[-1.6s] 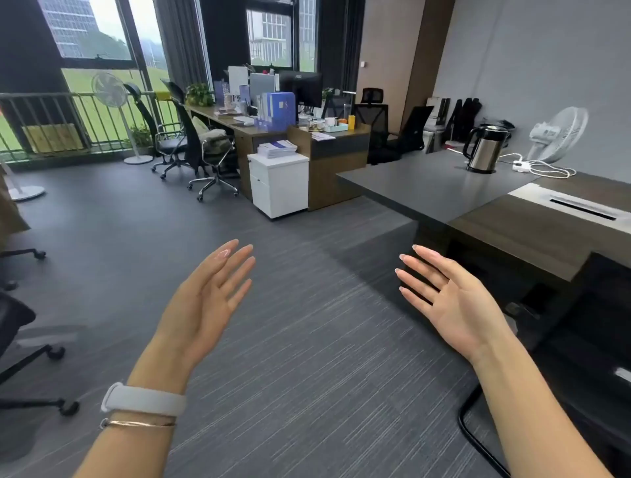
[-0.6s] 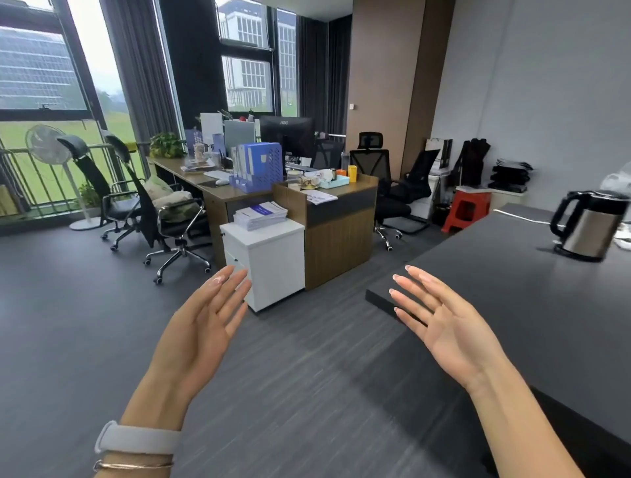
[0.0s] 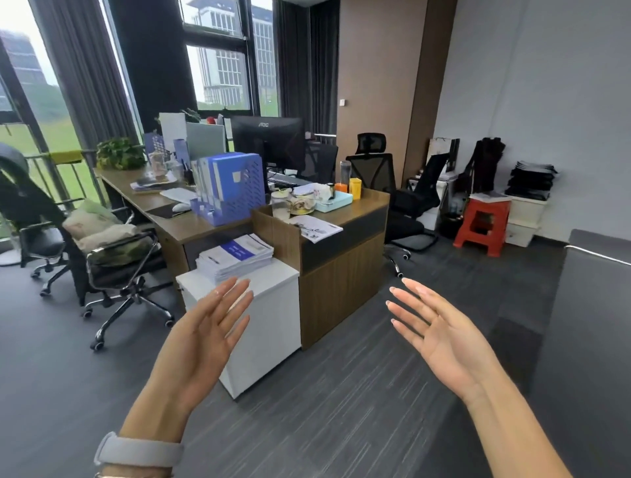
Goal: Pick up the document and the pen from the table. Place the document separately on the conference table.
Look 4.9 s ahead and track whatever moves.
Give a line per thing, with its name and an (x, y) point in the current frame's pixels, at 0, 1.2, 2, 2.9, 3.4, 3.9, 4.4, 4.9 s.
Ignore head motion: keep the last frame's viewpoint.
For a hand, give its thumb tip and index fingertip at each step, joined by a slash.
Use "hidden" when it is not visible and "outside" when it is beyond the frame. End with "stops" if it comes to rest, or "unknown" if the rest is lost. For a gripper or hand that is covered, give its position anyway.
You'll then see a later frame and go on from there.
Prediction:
stack of printed papers: (315, 229) (315, 229) (315, 229) (311, 230) (312, 226) (321, 218) (349, 199) (412, 241)
bunch of pens: (308, 232) (308, 232) (296, 227) (295, 237) (294, 233) (293, 223) (328, 199) (416, 228)
sheet with several photos: (315, 229) (315, 229) (315, 229) (311, 231) (312, 227) (321, 219) (349, 200) (412, 242)
left hand: (224, 299)/(242, 274) (303, 175)/(297, 186) (304, 218)/(293, 227) (314, 235)/(301, 234) (303, 228)/(293, 230) (304, 216)/(299, 219) (334, 198)/(336, 198) (402, 223)/(413, 229)
right hand: (428, 298)/(401, 277) (338, 174)/(336, 178) (320, 210)/(320, 213) (317, 224)/(320, 224) (316, 221)/(313, 219) (330, 214)/(328, 215) (364, 201)/(366, 198) (424, 246)/(432, 246)

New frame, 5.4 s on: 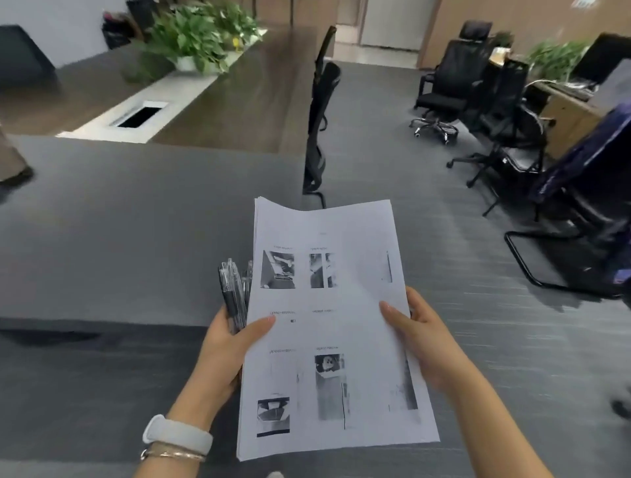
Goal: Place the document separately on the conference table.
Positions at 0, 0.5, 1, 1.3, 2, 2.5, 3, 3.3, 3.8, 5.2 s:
stack of printed papers: (330, 325) (406, 184) (385, 127) (355, 105) (284, 101) (265, 114) (264, 121) stops
bunch of pens: (235, 294) (352, 165) (348, 119) (322, 105) (263, 106) (251, 122) (250, 126) stops
sheet with several photos: (330, 325) (407, 181) (387, 122) (359, 99) (287, 90) (267, 101) (264, 110) (264, 110) (266, 89) (271, 78)
left hand: (274, 319)/(263, 298) (375, 179)/(366, 173) (368, 125)/(357, 125) (339, 108)/(329, 110) (275, 107)/(267, 106) (259, 120)/(254, 123) (257, 125)/(253, 128) stops
right hand: (382, 302)/(376, 286) (437, 177)/(434, 171) (403, 121)/(400, 119) (369, 95)/(364, 95) (285, 92)/(280, 92) (261, 108)/(262, 108) (260, 109)/(259, 113) (262, 105)/(258, 104) (268, 106)/(257, 104) (261, 113)/(264, 112)

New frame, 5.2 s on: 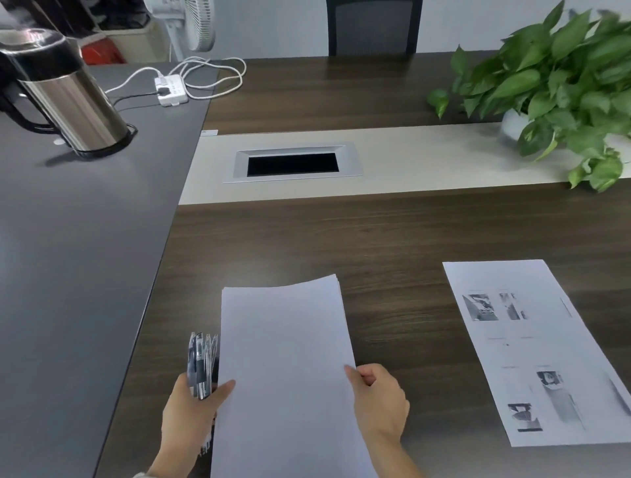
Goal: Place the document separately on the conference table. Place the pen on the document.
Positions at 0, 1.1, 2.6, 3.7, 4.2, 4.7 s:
stack of printed papers: (286, 379) (281, 356) (281, 356) (285, 374) (293, 380) (298, 441)
bunch of pens: (202, 367) (432, 372) (337, 349) (197, 366) (215, 368) (219, 379)
sheet with several photos: (532, 345) (553, 345) stops
blank white sheet: (286, 379) (431, 355) (446, 357) stops
clear gel pen: hidden hidden (354, 404) (391, 326) (396, 341) hidden
sheet with one photo: hidden (281, 356) (281, 356) (285, 374) (293, 380) (298, 441)
left hand: (236, 380)/(214, 383) (437, 393)/(419, 332) (365, 344)/(357, 346) (225, 370)/(208, 381) (237, 380)/(217, 390) (240, 402)/(230, 395)
right hand: (349, 361)/(353, 370) (523, 361)/(530, 338) (348, 377)/(350, 373) (378, 352)/(386, 340) (318, 372)/(346, 372) (361, 464)/(355, 460)

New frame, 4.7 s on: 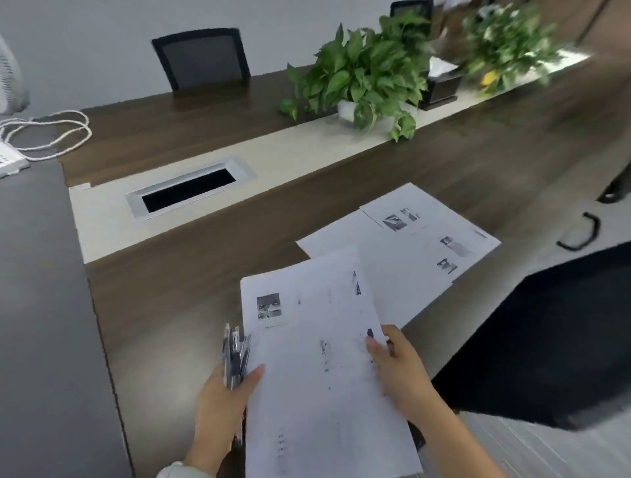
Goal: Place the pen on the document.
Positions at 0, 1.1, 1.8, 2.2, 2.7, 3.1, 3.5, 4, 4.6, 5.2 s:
stack of printed papers: (317, 365) outside outside outside outside (612, 108) (610, 109) (614, 111) (610, 103) (606, 109)
bunch of pens: (234, 359) outside outside outside (629, 91) (593, 107) (599, 113) (603, 115) (609, 105) (595, 110)
sheet with one photo: (317, 365) outside outside outside outside (615, 106) (613, 107) (617, 106) (616, 107) outside
left hand: (261, 363)/(248, 367) outside outside outside outside (602, 108)/(595, 110) (604, 113)/(601, 115) (606, 116)/(609, 118) (613, 102)/(598, 104) (609, 105)/(586, 119)
right hand: (366, 336)/(361, 337) outside outside outside outside (620, 98)/(621, 102) (611, 104)/(613, 104) (609, 105)/(618, 108) (629, 91)/(625, 96) (627, 98)/(619, 94)

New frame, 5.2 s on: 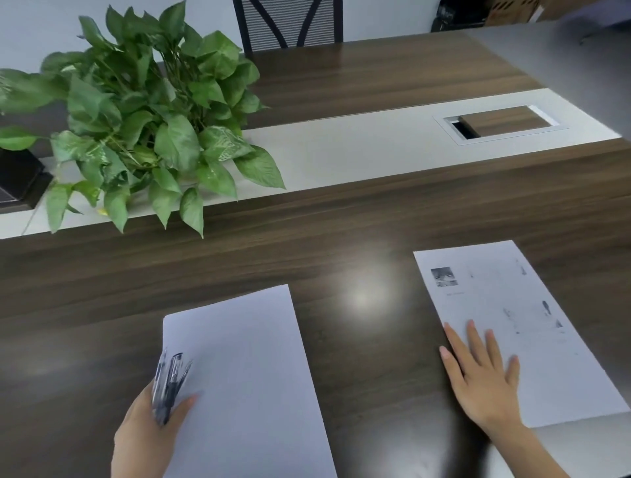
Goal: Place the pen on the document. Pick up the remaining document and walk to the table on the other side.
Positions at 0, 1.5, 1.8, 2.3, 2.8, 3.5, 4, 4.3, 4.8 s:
stack of printed papers: (242, 389) (229, 378) (229, 378) (229, 378) (229, 378) (229, 378) (232, 401) (232, 404) (230, 407)
bunch of pens: (169, 387) (343, 395) (372, 400) (377, 387) (358, 357) (218, 380) (130, 402) (134, 409) (168, 406)
sheet with one photo: (513, 327) (504, 337) (508, 333) (516, 327) (503, 329) stops
blank white sheet: (242, 389) (364, 364) (381, 365) (394, 356) (401, 360) stops
clear gel pen: hidden hidden hidden hidden hidden (336, 329) (360, 347) (363, 359) (363, 359)
left hand: (203, 400)/(171, 391) (348, 417)/(330, 351) (370, 431)/(357, 360) (380, 415)/(364, 348) (380, 370)/(366, 354) (236, 370)/(238, 373) (164, 400)/(150, 417) (156, 412)/(150, 411) (171, 422)/(165, 409)
right hand: (446, 350)/(450, 319) (425, 339)/(424, 350) (436, 357)/(460, 330) (457, 353)/(473, 329) (421, 347)/(416, 343) (332, 345)/(331, 356) (359, 367)/(370, 360) (305, 381)/(320, 365) (262, 394)/(305, 385)

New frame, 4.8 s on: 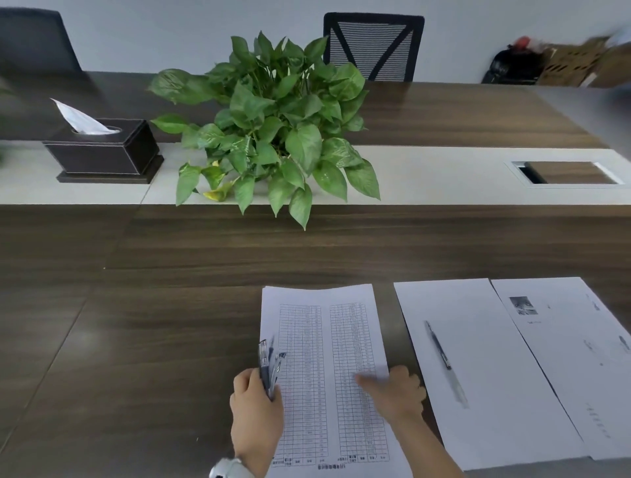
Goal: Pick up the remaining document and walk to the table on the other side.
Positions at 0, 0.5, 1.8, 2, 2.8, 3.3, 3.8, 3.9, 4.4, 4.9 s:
stack of printed papers: (325, 379) (330, 383) hidden hidden hidden hidden hidden hidden outside outside
bunch of pens: (269, 369) (267, 372) hidden hidden hidden hidden hidden hidden hidden outside
right hand: (353, 373)/(386, 375) (368, 369)/(366, 365) unknown

